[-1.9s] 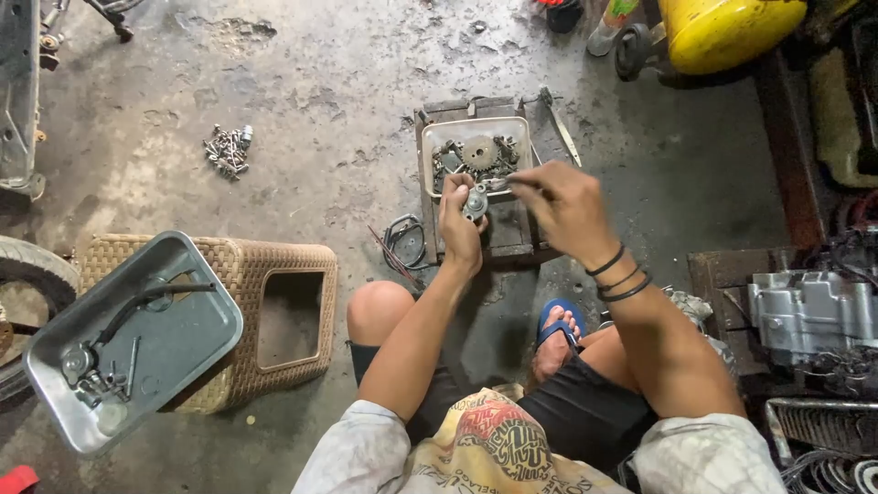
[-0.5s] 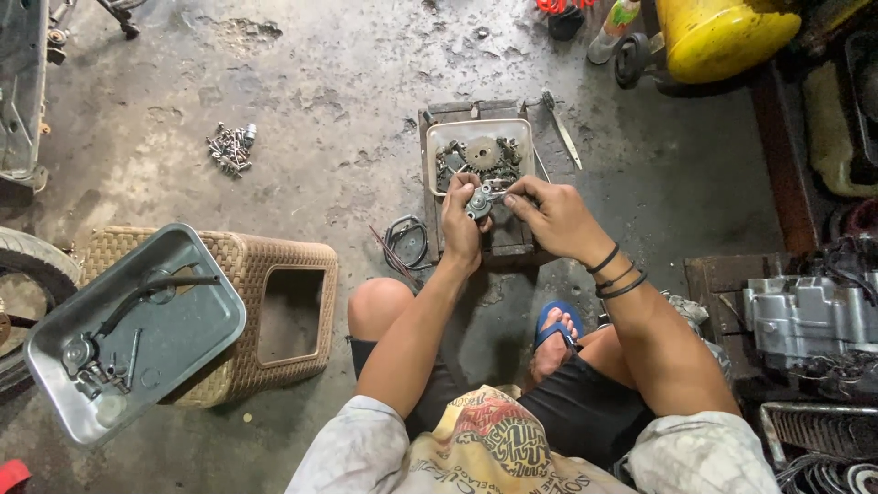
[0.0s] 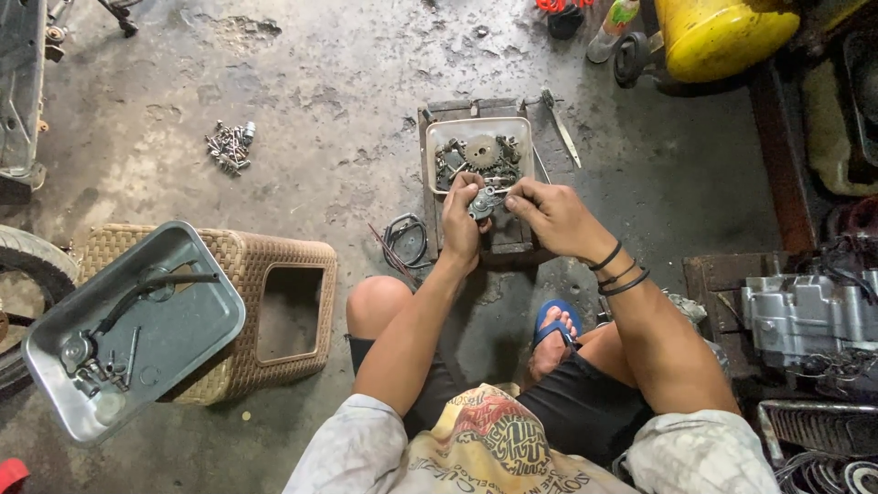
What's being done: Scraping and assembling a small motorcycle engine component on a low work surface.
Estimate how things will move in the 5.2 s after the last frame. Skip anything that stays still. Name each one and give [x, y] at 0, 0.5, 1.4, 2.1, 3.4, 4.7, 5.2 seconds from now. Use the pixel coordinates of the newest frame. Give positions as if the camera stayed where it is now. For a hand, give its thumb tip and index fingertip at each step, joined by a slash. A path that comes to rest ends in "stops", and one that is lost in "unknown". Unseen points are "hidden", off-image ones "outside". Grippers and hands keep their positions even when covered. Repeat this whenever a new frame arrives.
thin metal scraper blade: [502, 192] [515, 186] [509, 178] [498, 195] [504, 184] [506, 192] [525, 179]
right hand: [514, 199]/[510, 207] [526, 188]/[526, 193] [520, 188]/[520, 187] [509, 195]/[511, 199] [514, 195]/[516, 193] [519, 195]/[523, 195] [536, 185]/[540, 182]

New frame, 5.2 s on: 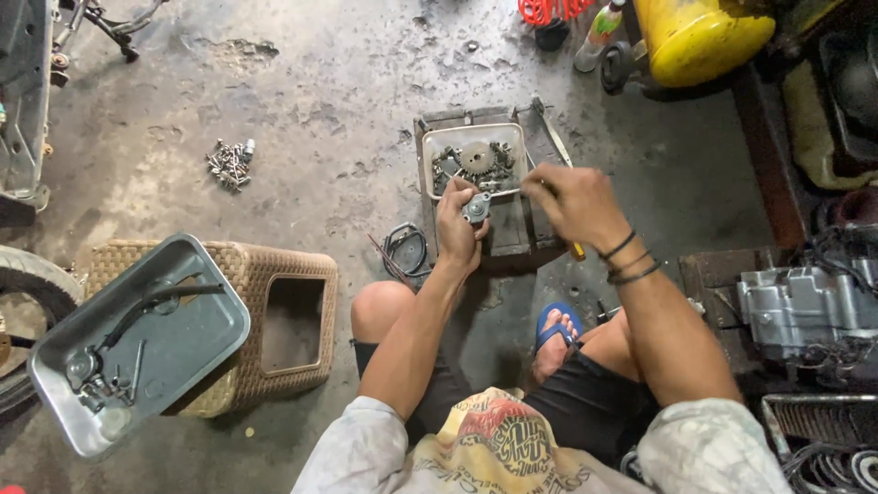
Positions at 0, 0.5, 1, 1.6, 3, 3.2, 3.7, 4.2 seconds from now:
thin metal scraper blade: [517, 184] [509, 181] [502, 188] [510, 183] [506, 193] [497, 201] [502, 190] [502, 189]
right hand: [528, 189]/[532, 186] [522, 194]/[525, 190] [510, 201]/[514, 198] [520, 194]/[522, 190] [520, 204]/[517, 203] stops

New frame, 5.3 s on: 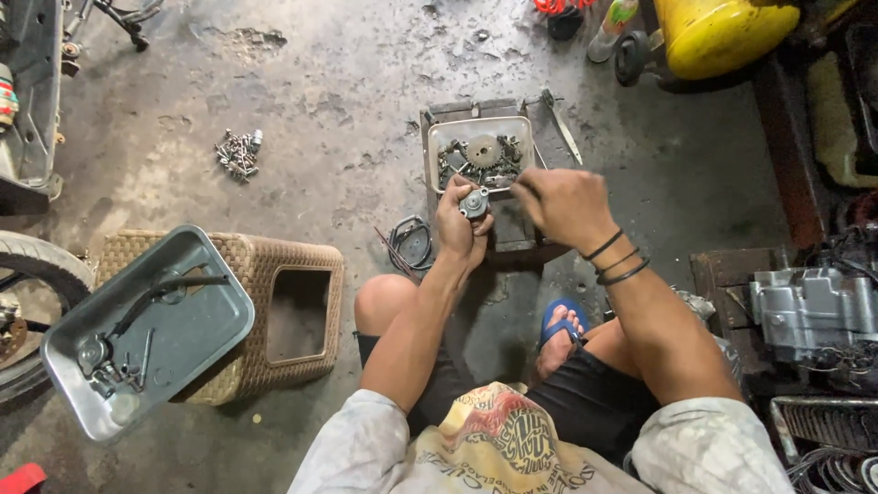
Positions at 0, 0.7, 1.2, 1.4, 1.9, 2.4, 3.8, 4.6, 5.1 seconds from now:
thin metal scraper blade: [506, 184] [500, 194] [504, 191] [510, 180] [505, 188] [502, 192] [512, 175] [513, 173] [520, 171]
right hand: [517, 196]/[520, 196] [520, 190]/[523, 189] [519, 189]/[526, 187] [524, 189]/[531, 192] [520, 194]/[524, 199] [518, 198]/[518, 197] [523, 184]/[530, 183] [525, 186]/[531, 185] [530, 187]/[538, 184]

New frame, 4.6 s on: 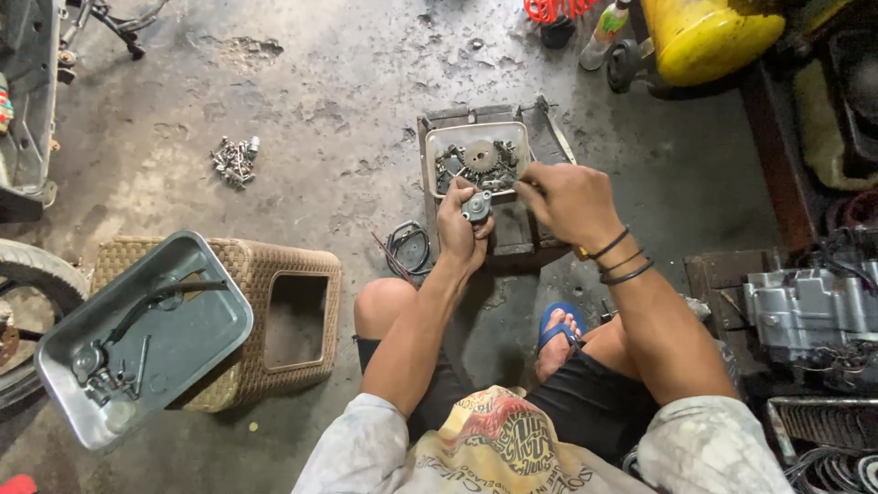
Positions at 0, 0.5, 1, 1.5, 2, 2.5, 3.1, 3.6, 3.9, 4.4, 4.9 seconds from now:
small silver metal engine component: [476, 206] [480, 205] [487, 195] [493, 199] [479, 207] [492, 215] [488, 211] [494, 207] stops
thin metal scraper blade: [510, 177] [517, 175] [531, 167] [532, 170] [525, 180] [511, 214] [511, 201] stops
left hand: [469, 185]/[466, 194] [471, 186]/[472, 193] [500, 194]/[494, 184] [477, 182]/[504, 187] [459, 178]/[491, 203] [481, 180]/[483, 219] stops
right hand: [522, 190]/[528, 189] [527, 190]/[534, 188] [545, 173]/[549, 175] [545, 174]/[544, 182] [544, 178]/[546, 186] [525, 217]/[525, 220] [521, 211]/[521, 212] [525, 208]/[527, 209] [518, 209]/[527, 211] [522, 206]/[531, 213] [526, 206]/[531, 214]

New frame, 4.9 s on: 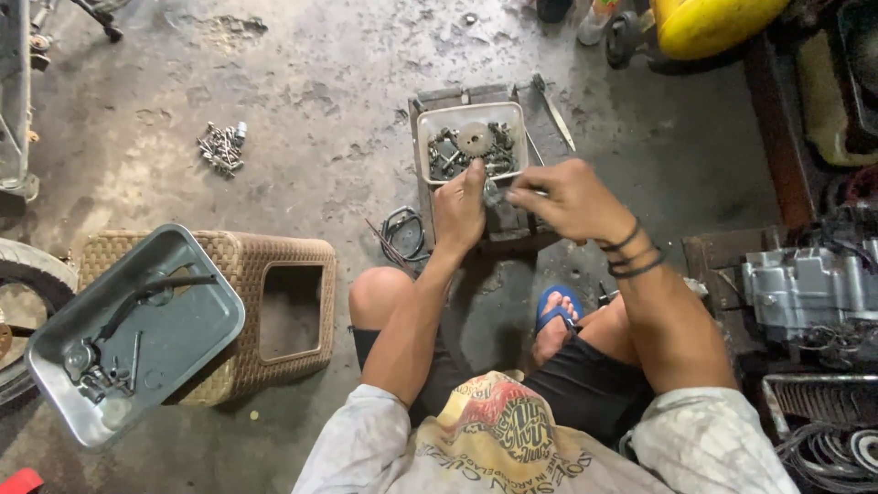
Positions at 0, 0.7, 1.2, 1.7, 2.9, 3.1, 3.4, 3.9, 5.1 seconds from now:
thin metal scraper blade: [503, 191] [517, 179] [511, 181] [513, 184] [526, 170] [516, 183] [510, 178] [517, 178] [509, 190]
left hand: [476, 167]/[480, 204] [469, 163]/[476, 200] [459, 160]/[475, 193] [462, 159]/[476, 190] [479, 172]/[488, 213] stops
right hand: [523, 194]/[529, 202] [529, 177]/[541, 180] [522, 184]/[529, 189] [525, 184]/[531, 191] [537, 172]/[547, 181] [529, 187]/[535, 192] [526, 184]/[529, 191] [525, 181]/[537, 183] [523, 189]/[530, 192]

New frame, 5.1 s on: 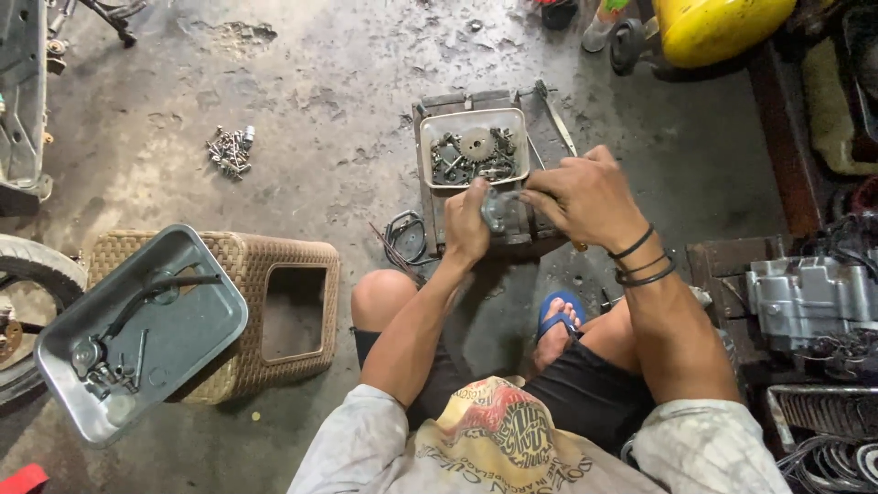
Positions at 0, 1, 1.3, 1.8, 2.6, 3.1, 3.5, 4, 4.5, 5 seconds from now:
small silver metal engine component: [494, 210] [478, 198] [468, 203] [471, 204] [473, 208] [472, 214] [473, 213] [475, 203] [476, 208] [473, 218]
thin metal scraper blade: [514, 193] [498, 189] [510, 181] [493, 199] [497, 195] [500, 198] [494, 205] [491, 193] [492, 196] [500, 195]
left hand: [482, 178]/[488, 220] [451, 154]/[478, 181] [446, 156]/[472, 189] [451, 158]/[475, 187] stops
right hand: [528, 193]/[535, 196] [508, 186]/[504, 199] [521, 179]/[521, 192] [512, 197]/[514, 204] [515, 196]/[515, 207] [514, 197]/[519, 206] [509, 200]/[516, 212] [507, 194]/[515, 209] [509, 198]/[517, 209] [515, 190]/[526, 202]

